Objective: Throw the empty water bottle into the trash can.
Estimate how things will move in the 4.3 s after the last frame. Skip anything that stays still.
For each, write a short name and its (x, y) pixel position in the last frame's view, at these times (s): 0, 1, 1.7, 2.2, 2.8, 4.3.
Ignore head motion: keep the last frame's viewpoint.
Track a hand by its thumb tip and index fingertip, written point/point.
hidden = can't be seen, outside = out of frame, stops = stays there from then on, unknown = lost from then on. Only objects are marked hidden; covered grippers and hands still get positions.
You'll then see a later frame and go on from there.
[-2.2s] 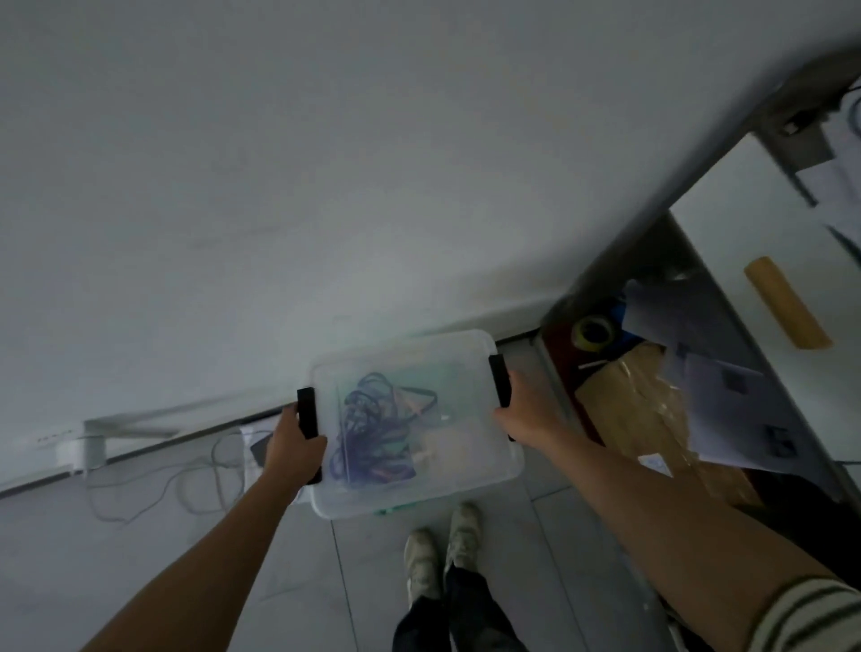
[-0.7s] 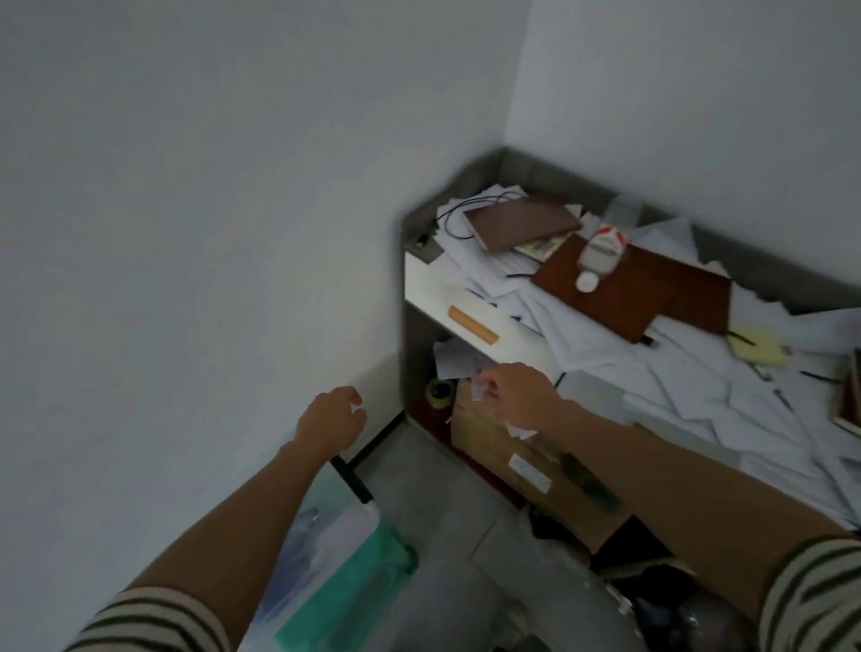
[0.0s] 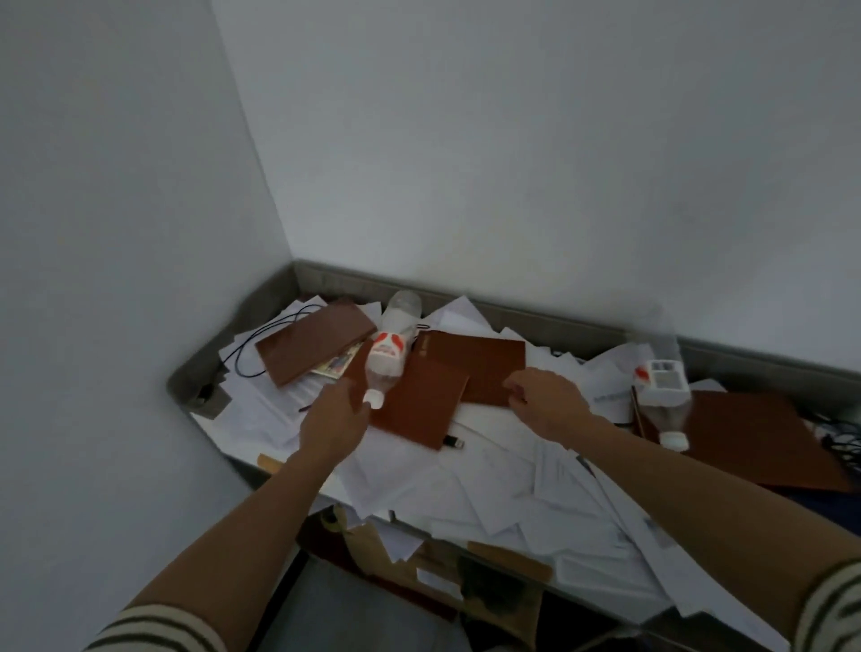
empty water bottle with red and white label: (391, 347) (453, 313) outside hidden hidden hidden
empty water bottle with red and white label: (661, 380) (729, 373) hidden hidden hidden hidden
left hand: (370, 400)/(359, 394) (468, 327)/(445, 291) outside unknown
right hand: (512, 393)/(506, 382) (695, 399)/(775, 362) unknown

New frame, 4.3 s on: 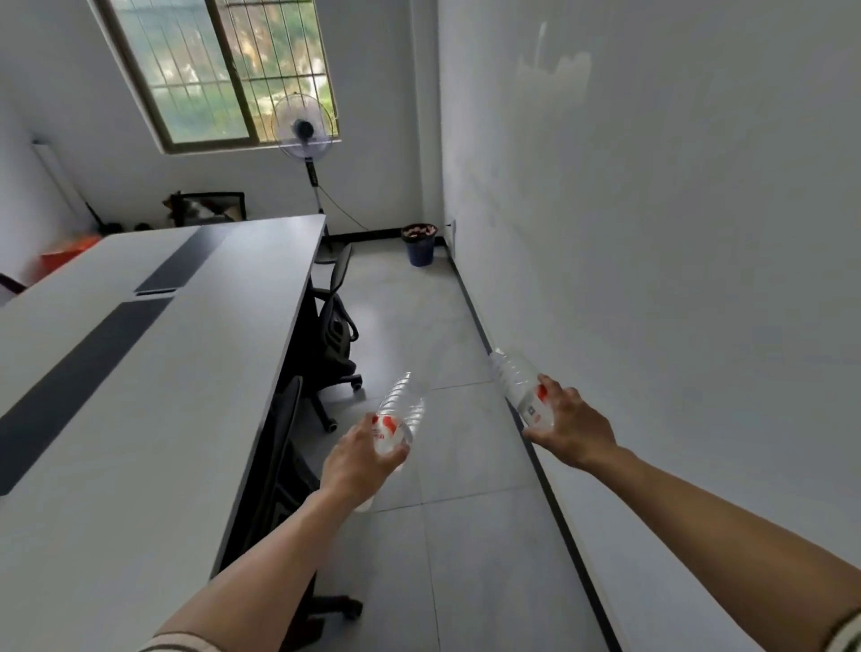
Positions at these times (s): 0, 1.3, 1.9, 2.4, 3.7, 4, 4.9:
empty water bottle with red and white label: (390, 430) (380, 203) (386, 174) (386, 163) (403, 209) (408, 229) (410, 233)
empty water bottle with red and white label: (527, 397) (431, 200) (428, 176) (419, 163) (422, 212) (421, 232) (421, 237)
left hand: (409, 439)/(380, 418) (388, 202)/(375, 203) (391, 171)/(383, 174) (389, 161)/(382, 164) (404, 206)/(400, 210) (409, 226)/(406, 230) (404, 189)/(405, 192)
right hand: (522, 428)/(541, 374) (429, 208)/(435, 193) (424, 181)/(432, 172) (416, 166)/(421, 161) (419, 208)/(425, 211) (418, 230)/(425, 232) (421, 194)/(422, 197)

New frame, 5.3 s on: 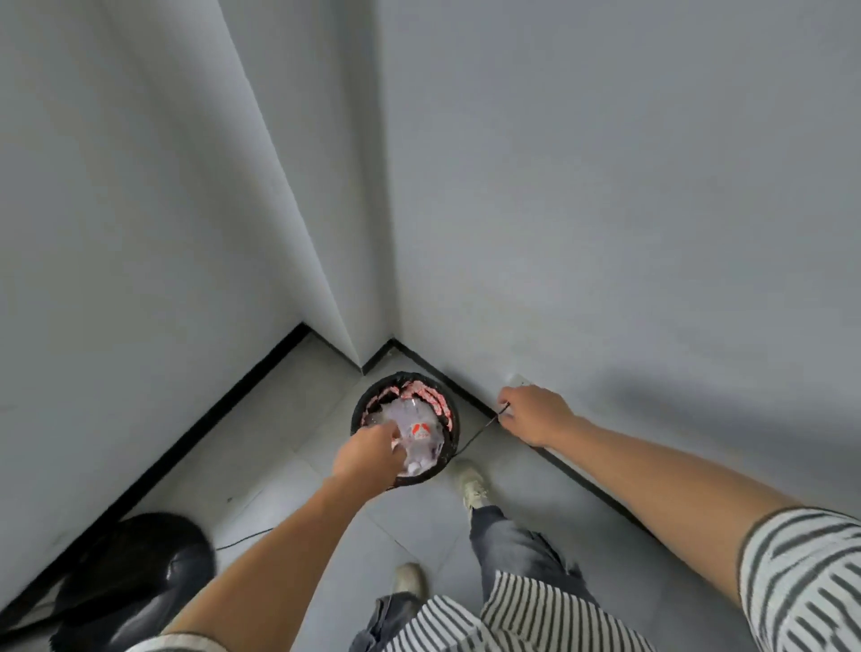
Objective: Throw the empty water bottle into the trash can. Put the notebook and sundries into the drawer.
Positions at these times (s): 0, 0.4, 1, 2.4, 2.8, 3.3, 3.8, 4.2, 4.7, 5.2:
left hand: (395, 439)/(393, 441) (522, 422)/(520, 407) outside unknown
right hand: (500, 412)/(501, 403) (667, 478)/(665, 455) outside unknown

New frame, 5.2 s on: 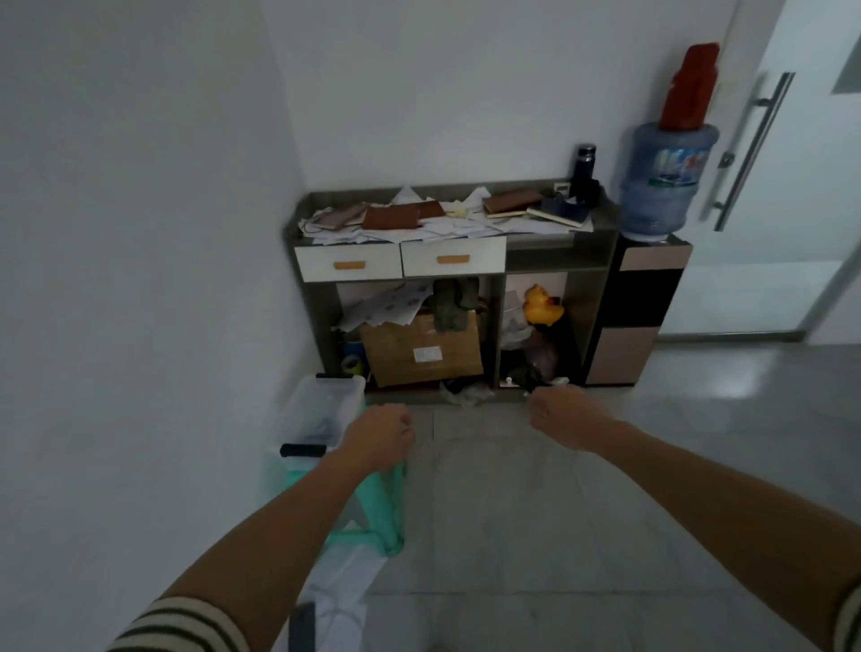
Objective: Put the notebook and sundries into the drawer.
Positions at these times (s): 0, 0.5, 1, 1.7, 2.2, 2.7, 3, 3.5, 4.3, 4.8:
white drawer with wooden handle: (453, 257) (453, 257) (453, 257) (453, 257) (452, 266) (459, 290) (463, 292) (464, 306) (459, 313) (459, 313)
left hand: (410, 427)/(405, 427) (421, 288)/(417, 293) (428, 239)/(425, 245) (425, 233)/(419, 233) (424, 235)/(419, 233) (422, 248)/(418, 247) (426, 260)/(419, 270) (409, 275)/(411, 278) (459, 240)/(458, 242) (499, 211)/(499, 211)
right hand: (531, 416)/(532, 409) (500, 289)/(501, 288) (486, 238)/(488, 238) (466, 249)/(469, 254) (464, 256)/(464, 262) (468, 274)/(467, 279) (469, 279)/(468, 282) (467, 284)/(468, 283) (533, 263)/(534, 268) (561, 201)/(568, 201)

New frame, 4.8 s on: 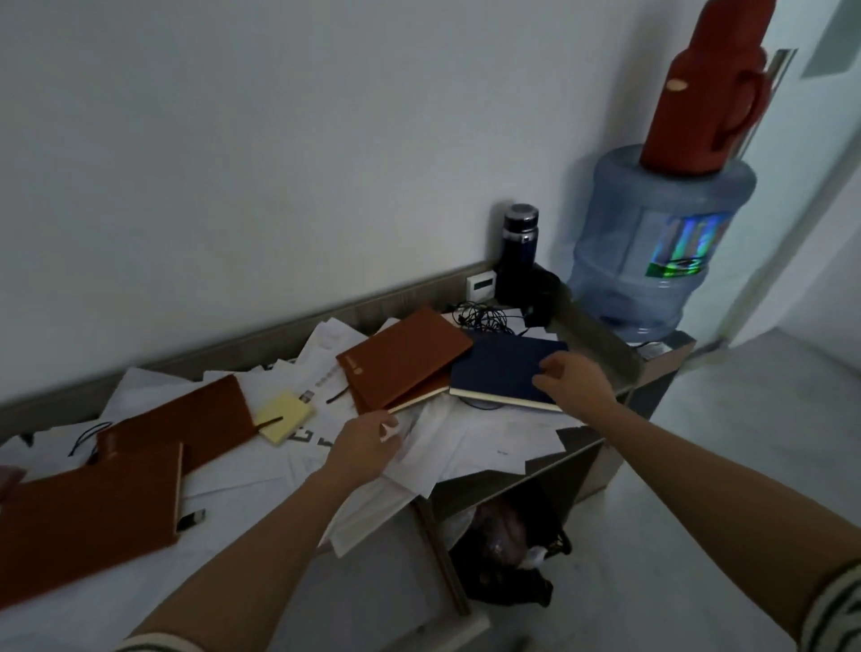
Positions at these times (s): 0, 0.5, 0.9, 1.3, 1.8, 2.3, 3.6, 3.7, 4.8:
navy blue notebook: (507, 370) (510, 375) (535, 303) (422, 337) (344, 448) (343, 442) (237, 307) (261, 292) (322, 329)
brown leather notebook: (404, 356) (404, 356) (404, 356) (404, 355) (405, 354) (395, 335) (309, 361) (311, 360) (357, 392)
brown leather notebook: (414, 391) (414, 391) (414, 391) (425, 389) (438, 387) (432, 371) (302, 432) (282, 424) (328, 340)
left hand: (399, 436)/(394, 426) (412, 397)/(393, 382) (411, 392)/(391, 379) (316, 333)/(366, 343) (304, 460)/(309, 467) (301, 455)/(307, 464) (150, 261)/(188, 285) (112, 294)/(187, 303) (280, 369)/(312, 374)
right hand: (533, 380)/(541, 367) (526, 362)/(534, 341) (524, 274)/(537, 268) (434, 286)/(441, 294) (412, 337)/(429, 309) (401, 292)/(405, 297) (329, 357)/(309, 332) (325, 362)/(314, 332) (360, 385)/(359, 347)

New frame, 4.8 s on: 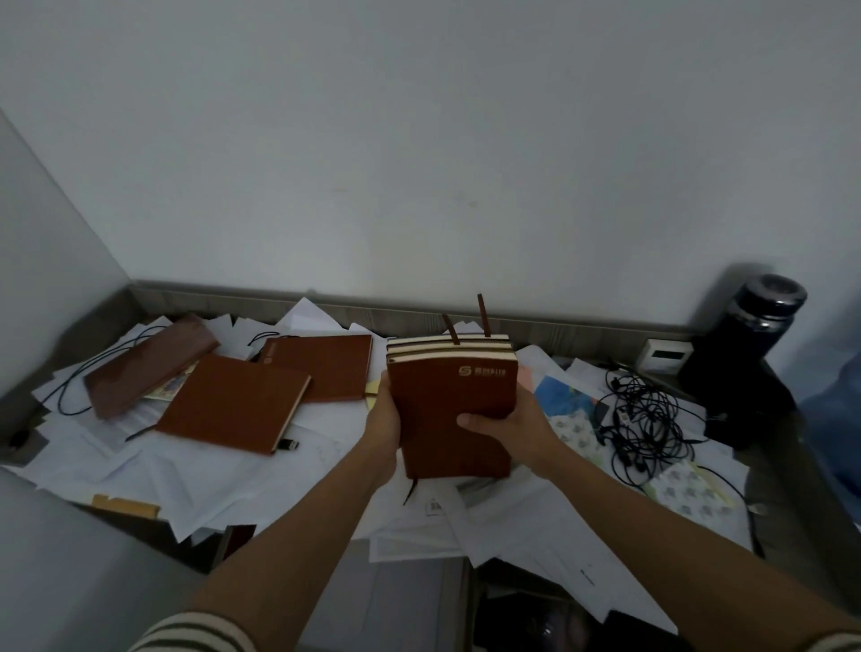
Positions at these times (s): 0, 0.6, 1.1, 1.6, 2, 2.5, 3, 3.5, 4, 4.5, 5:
brown leather notebook: (455, 417) (351, 536) (330, 606) (302, 586) stops
brown leather notebook: (451, 351) (266, 579) outside hidden hidden hidden hidden hidden hidden hidden hidden
brown leather notebook: (320, 366) (320, 366) (320, 366) (320, 366) (320, 366) (320, 366) (320, 366) (290, 326) (239, 378) (243, 403) (245, 402)
brown leather notebook: (234, 403) (234, 403) (234, 403) (234, 403) (234, 403) (234, 403) (234, 403) (242, 401) (231, 433) (242, 445) hidden
left hand: (389, 365)/(420, 379) (222, 492)/(209, 532) (178, 635)/(187, 632) (180, 649)/(192, 651) (181, 649)/(193, 650) (174, 610)/(176, 625) (157, 430)/(140, 445) (194, 434)/(188, 404) (153, 410)/(170, 403) (131, 375)/(156, 390) (89, 362)/(107, 371)
right hand: (454, 419)/(474, 376) (301, 514)/(313, 525) (278, 592)/(290, 610) (263, 548)/(309, 539) (261, 575)/(320, 566) (252, 559)/(278, 559) (307, 387)/(332, 370) (301, 298)/(304, 306) (269, 351)/(272, 361) (267, 390)/(302, 365) (264, 391)/(302, 369)

